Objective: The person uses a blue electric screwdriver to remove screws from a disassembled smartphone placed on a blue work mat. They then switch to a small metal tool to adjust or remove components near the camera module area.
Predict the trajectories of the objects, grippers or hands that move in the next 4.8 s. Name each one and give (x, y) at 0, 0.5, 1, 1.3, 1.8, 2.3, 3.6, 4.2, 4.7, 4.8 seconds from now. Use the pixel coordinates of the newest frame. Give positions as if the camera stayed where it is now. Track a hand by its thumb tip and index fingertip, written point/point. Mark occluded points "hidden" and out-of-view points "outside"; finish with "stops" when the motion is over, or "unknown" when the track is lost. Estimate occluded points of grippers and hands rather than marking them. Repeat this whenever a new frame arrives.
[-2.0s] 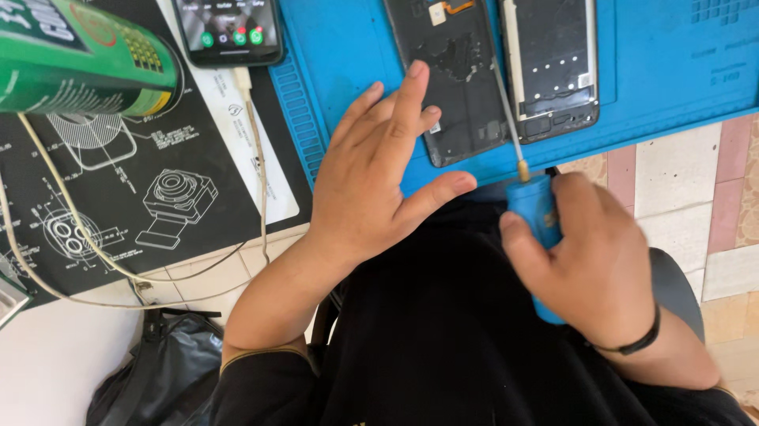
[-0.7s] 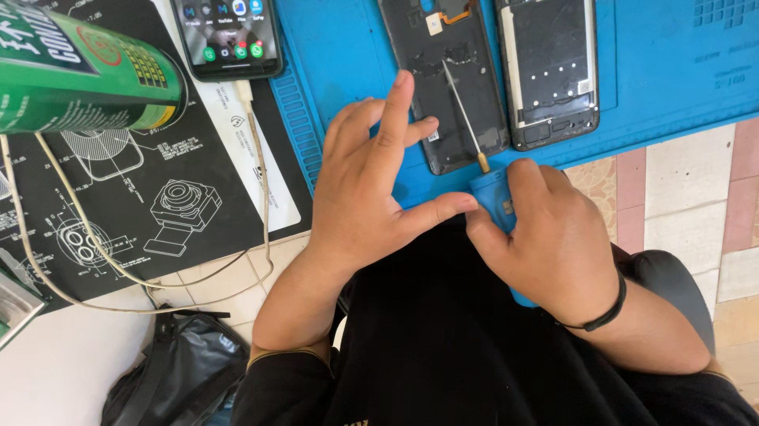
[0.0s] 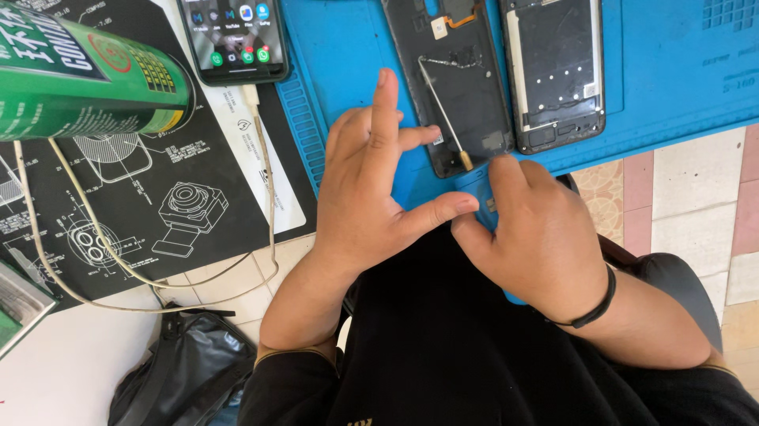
blue electric screwdriver: (482, 199) (505, 182) (520, 193) (511, 211) (550, 206) (597, 219) (691, 159) (726, 116) (735, 127) (732, 132)
left hand: (477, 205)/(381, 80) (476, 206)/(383, 81) (472, 204)/(388, 77) (466, 195)/(388, 78) (457, 180)/(434, 90) (509, 212)/(501, 209) (591, 135)/(576, 135) outside outside unknown
right hand: (465, 210)/(496, 185) (478, 191)/(524, 174) (494, 199)/(535, 180) (490, 217)/(523, 188) (539, 236)/(543, 177) (600, 252)/(584, 190) (686, 195)/(669, 139) (713, 151)/(717, 89) (714, 159)/(729, 99) (715, 164)/(727, 106)

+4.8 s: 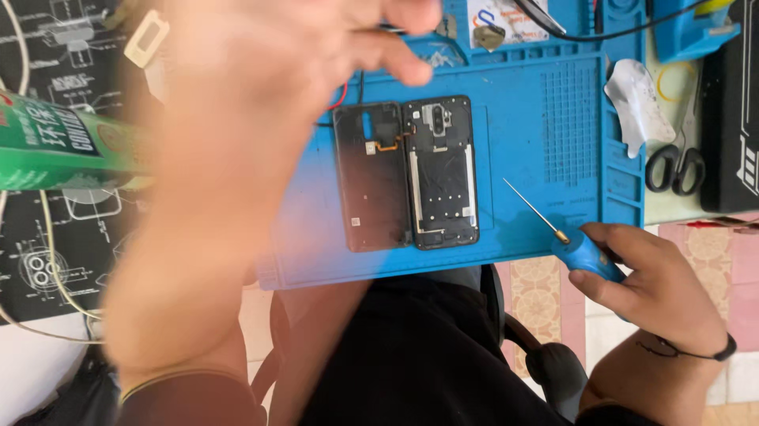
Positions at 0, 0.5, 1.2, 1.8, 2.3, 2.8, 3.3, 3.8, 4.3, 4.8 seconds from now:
blue electric screwdriver: (586, 257) (568, 264) (499, 282) (556, 275) (552, 274) (515, 283) (469, 280) (433, 278) (433, 297) (423, 296)
left hand: (412, 77)/(423, 30) (68, 50)/outside (367, 197)/(353, 124) (389, 166)/(406, 136) (436, 67)/(432, 52) (413, 242)/(397, 191) (404, 236)/(385, 195) (382, 244)/(355, 176) (390, 261)/(348, 173) (391, 261)/(340, 171)
right hand: (575, 279)/(583, 236) (558, 286)/(566, 241) (489, 281)/(483, 252) (557, 269)/(550, 244) (553, 270)/(545, 243) (512, 284)/(503, 254) (461, 278)/(457, 256) (420, 275)/(438, 266) (421, 300)/(439, 284) (411, 303)/(426, 279)

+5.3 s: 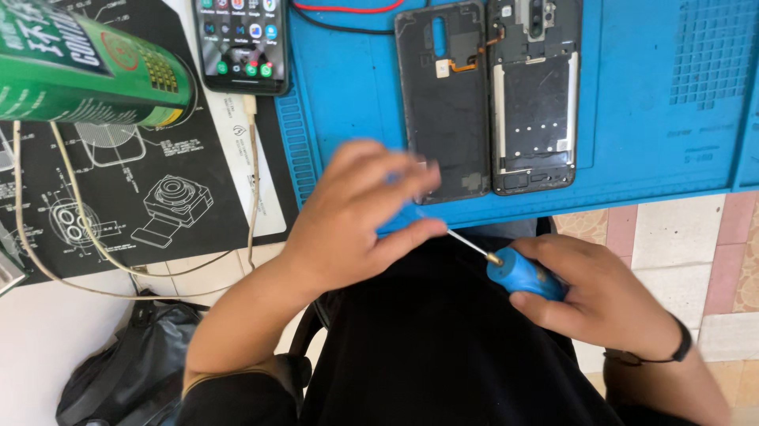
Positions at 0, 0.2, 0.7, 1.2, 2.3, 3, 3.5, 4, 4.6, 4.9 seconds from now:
blue electric screwdriver: (523, 275) (540, 284) (544, 283) (541, 282) (582, 303) (575, 275) (570, 272) (560, 268) (549, 261) (566, 284)
left hand: (437, 227)/(427, 185) (432, 247)/(426, 233) (397, 176)/(385, 160) (437, 240)/(428, 177) (454, 237)/(446, 226) (484, 237)/(454, 182) (486, 226)/(454, 181) (493, 229)/(457, 166) (484, 239)/(452, 138) (484, 241)/(446, 136)
right hand: (520, 299)/(513, 255) (540, 308)/(528, 262) (532, 301)/(529, 257) (532, 297)/(539, 254) (578, 327)/(573, 282) (564, 297)/(572, 248) (562, 295)/(568, 247) (551, 294)/(559, 241) (539, 282)/(549, 238) (553, 302)/(559, 253)

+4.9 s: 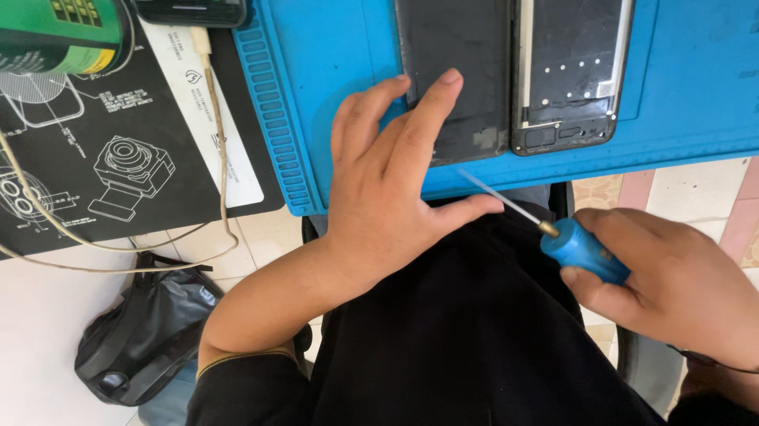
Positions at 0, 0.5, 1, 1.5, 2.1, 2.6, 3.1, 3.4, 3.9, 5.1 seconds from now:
blue electric screwdriver: (581, 251) (563, 229) (547, 227) (531, 231) (618, 257) (605, 263) (595, 257) (579, 256) (573, 253) hidden
left hand: (493, 206)/(452, 78) (496, 196)/(455, 78) (500, 205)/(440, 71) (484, 199)/(404, 52) (542, 175)/(545, 81) (560, 182)/(541, 79) (572, 183)/(548, 74) (545, 206)/(544, 80) (537, 206)/(539, 85) (441, 124)/(421, 103)
right hand: (566, 270)/(576, 216) (550, 253)/(562, 200) (538, 250)/(549, 200) (523, 258)/(526, 200) (605, 272)/(605, 235) (590, 277)/(591, 238) (584, 277)/(586, 233) (570, 277)/(567, 234) (561, 275)/(561, 234) outside

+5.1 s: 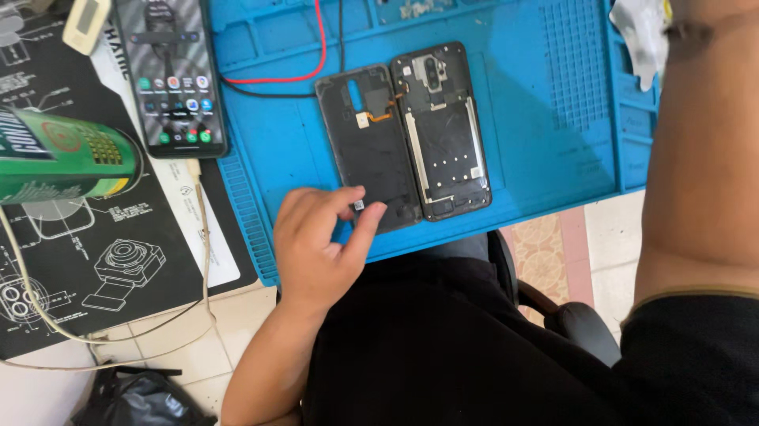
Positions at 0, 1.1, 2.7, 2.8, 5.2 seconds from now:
right hand: (670, 18)/outside outside (747, 23)/(750, 5) (747, 23)/(750, 5) unknown

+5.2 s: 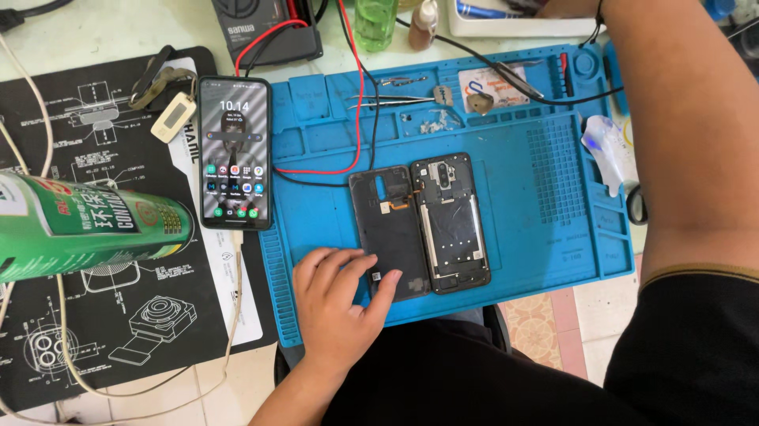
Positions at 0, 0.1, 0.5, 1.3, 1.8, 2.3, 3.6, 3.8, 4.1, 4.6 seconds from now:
small metal precision screwdriver: hidden hidden hidden (573, 98) (606, 160) (655, 202) (607, 202) (604, 193) (579, 168) (607, 218)
left hand: (393, 272)/(371, 260) (393, 272)/(371, 260) (392, 272)/(369, 258) (390, 267)/(368, 255) (389, 265)/(368, 254) (391, 268)/(367, 256) (350, 261)/(331, 253) (351, 261)/(333, 251) (356, 264)/(338, 254) (381, 273)/(361, 261)

